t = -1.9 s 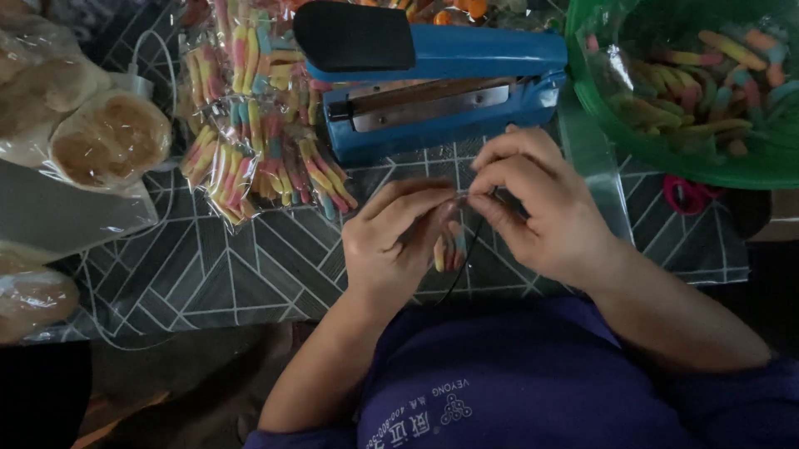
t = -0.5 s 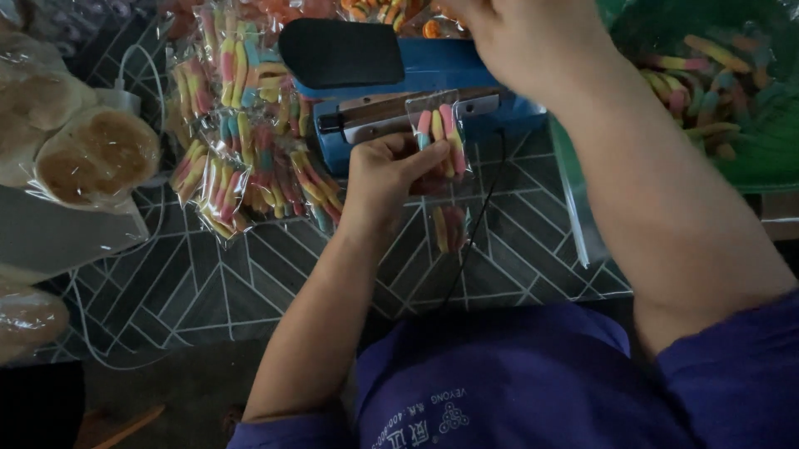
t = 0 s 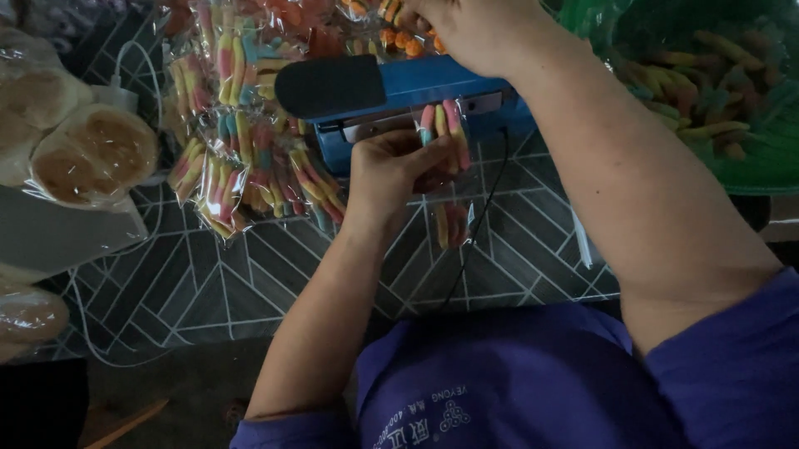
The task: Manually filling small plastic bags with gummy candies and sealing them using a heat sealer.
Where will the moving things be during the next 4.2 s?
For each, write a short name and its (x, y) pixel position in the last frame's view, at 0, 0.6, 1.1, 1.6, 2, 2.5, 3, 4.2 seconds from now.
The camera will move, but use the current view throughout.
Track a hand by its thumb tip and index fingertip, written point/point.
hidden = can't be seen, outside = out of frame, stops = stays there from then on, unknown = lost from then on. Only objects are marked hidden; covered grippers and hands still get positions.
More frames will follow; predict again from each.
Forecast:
left hand: (451, 142)/(448, 146) (450, 144)/(436, 156) (452, 141)/(444, 150) (454, 141)/(440, 156) (461, 153)/(456, 159) (456, 153)/(456, 150) (454, 151)/(457, 150) (460, 157)/(458, 155)
right hand: outside/(406, 30) (329, 5)/(368, 7) (321, 27)/(385, 65) (323, 31)/(392, 71) (323, 23)/(394, 67) (326, 30)/(394, 72) (328, 36)/(391, 74) outside

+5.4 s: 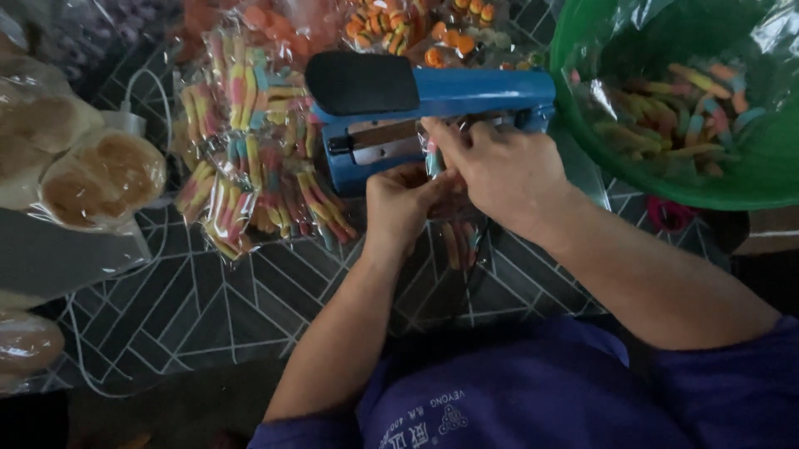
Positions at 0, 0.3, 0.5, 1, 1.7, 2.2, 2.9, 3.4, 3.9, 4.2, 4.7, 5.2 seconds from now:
small packet of three gummy worms: (441, 152) (438, 156) (445, 152) (456, 163) (481, 197) (478, 177) (498, 174) (508, 182) (513, 187) (514, 186) (521, 193) (518, 194)
small packet of gummy worms: (461, 244) (460, 245) (460, 243) (456, 246) (466, 256) (474, 225) (458, 277) (453, 285) (458, 287) (462, 286) (463, 288) (457, 291)
pink-handled scissors: (670, 212) (670, 212) (670, 212) (670, 212) (670, 212) (670, 212) (656, 272) (568, 284) (563, 280) (553, 275) (545, 276) (552, 280)
left hand: (469, 169)/(454, 177) (462, 170)/(450, 175) (466, 169)/(452, 174) (472, 186)/(458, 176) (485, 212)/(477, 190) (463, 208)/(464, 163) (485, 244)/(499, 178) (489, 257)/(509, 182) (496, 263)/(514, 185) (497, 265)/(513, 188) (501, 263)/(522, 192) (496, 269)/(521, 193)
right hand: (466, 144)/(432, 123) (449, 142)/(419, 124) (458, 149)/(430, 124) (502, 166)/(505, 139) (488, 191)/(497, 166) (634, 225)/(624, 213) (666, 286)/(656, 244) (554, 313)/(532, 266) (549, 302)/(533, 272) (535, 295)/(527, 270) (525, 294)/(515, 270) (540, 297)/(527, 272)

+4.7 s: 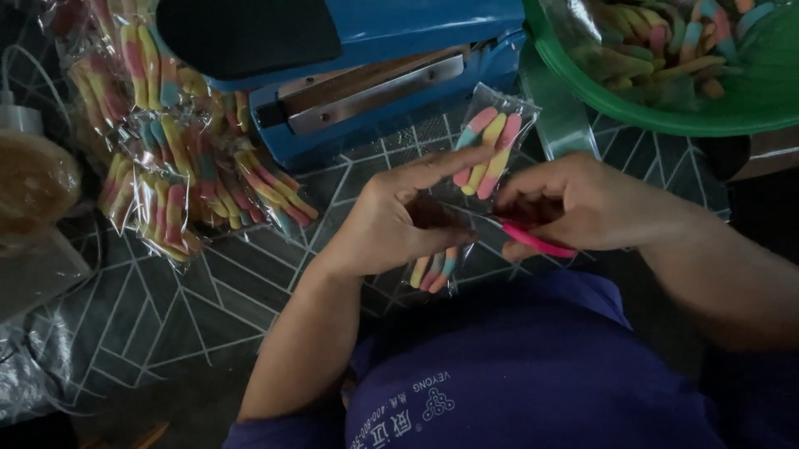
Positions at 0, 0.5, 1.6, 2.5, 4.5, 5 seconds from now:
small packet of three gummy worms: (489, 150) (487, 150) (97, 98) hidden hidden hidden
small packet of gummy worms: (434, 268) (428, 271) (137, 150) hidden hidden hidden
pink-handled scissors: (527, 237) (536, 238) (538, 193) stops
left hand: (476, 233)/(490, 149) (471, 239)/(490, 150) (157, 128)/(155, 115) (426, 166)/(443, 156) (441, 157)/(449, 124) (434, 162)/(443, 131)
right hand: (507, 260)/(494, 233) (523, 258)/(508, 232) (554, 226)/(577, 218) outside outside unknown

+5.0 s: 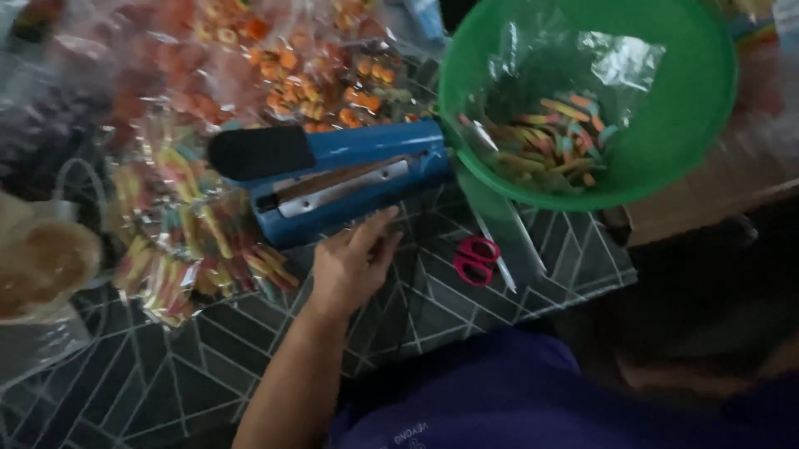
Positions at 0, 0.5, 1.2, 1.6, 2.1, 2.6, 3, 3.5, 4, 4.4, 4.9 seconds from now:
large clear plastic bag: hidden (551, 358) (308, 309) (278, 356) (215, 381) outside (257, 356) (286, 351) stops
bunch of gummy worm packets: hidden hidden hidden (158, 299) (158, 299) (153, 301) (251, 259) (363, 246) (343, 307) (323, 299) (332, 309)
left hand: (392, 235)/(395, 212) (492, 438)/(509, 353) (263, 347)/(280, 331) (237, 322)/(236, 327) (295, 338)/(293, 334) outside (339, 335)/(333, 330) (209, 289)/(217, 272) (206, 284)/(211, 275) (271, 327)/(262, 309) (138, 304)/(102, 302)

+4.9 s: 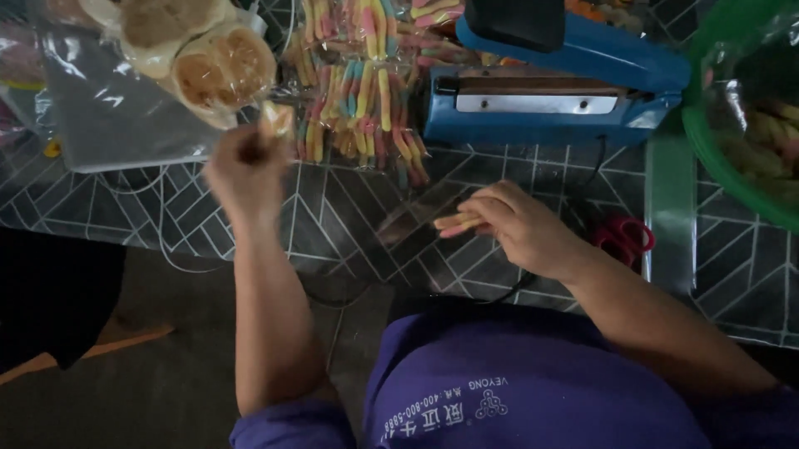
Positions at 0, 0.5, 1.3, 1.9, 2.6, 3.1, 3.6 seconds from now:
large clear plastic bag: (418, 237) (418, 237) (418, 237) (418, 237) (472, 283) (463, 261) (490, 251)
bunch of gummy worm packets: (459, 223) (462, 221) (468, 219) (508, 184) (579, 183) (576, 194) (579, 196)
left hand: (289, 144)/(264, 129) (387, 138)/(378, 141) (415, 217)/(435, 201) (461, 230)/(434, 200) (459, 233)/(461, 224) (457, 211)/(461, 213) (471, 220)/(465, 219)
right hand: (479, 225)/(462, 208) (477, 239)/(459, 216) (493, 217)/(468, 178) (516, 204)/(511, 166) (604, 204)/(591, 160) (605, 210)/(592, 161) (604, 218)/(597, 165)

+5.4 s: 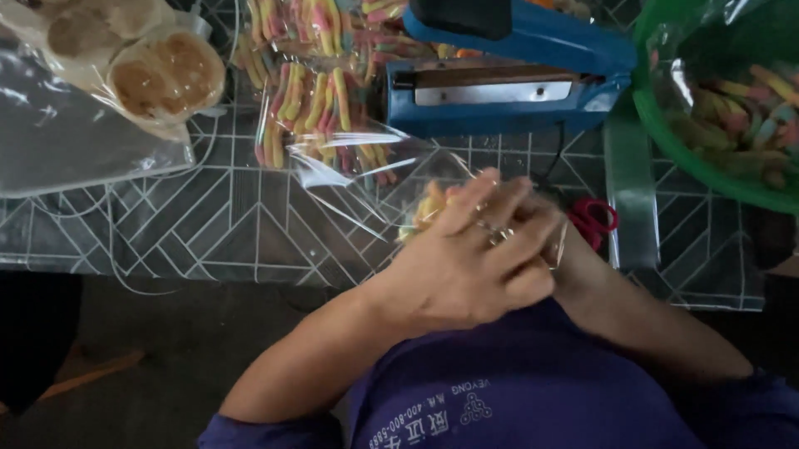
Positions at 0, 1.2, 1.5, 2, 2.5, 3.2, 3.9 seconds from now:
large clear plastic bag: (412, 200) (446, 214) (458, 221) (456, 207) (441, 207) (274, 54) (259, 70)
bunch of gummy worm packets: (434, 212) (382, 222) (380, 222) (364, 212) (349, 205) (196, 93) (191, 94)
left hand: (437, 213)/(432, 221) (303, 201)/(389, 182) (343, 228)/(408, 218) (322, 195)/(381, 204) (360, 209)/(362, 200) (156, 100)/(149, 71) (141, 102)/(154, 61)
right hand: (478, 208)/(471, 204) (413, 261)/(401, 194) (410, 259)/(403, 200) (426, 249)/(415, 207) (403, 231)/(382, 211) (343, 130)/(320, 101) (422, 201)/(392, 184)

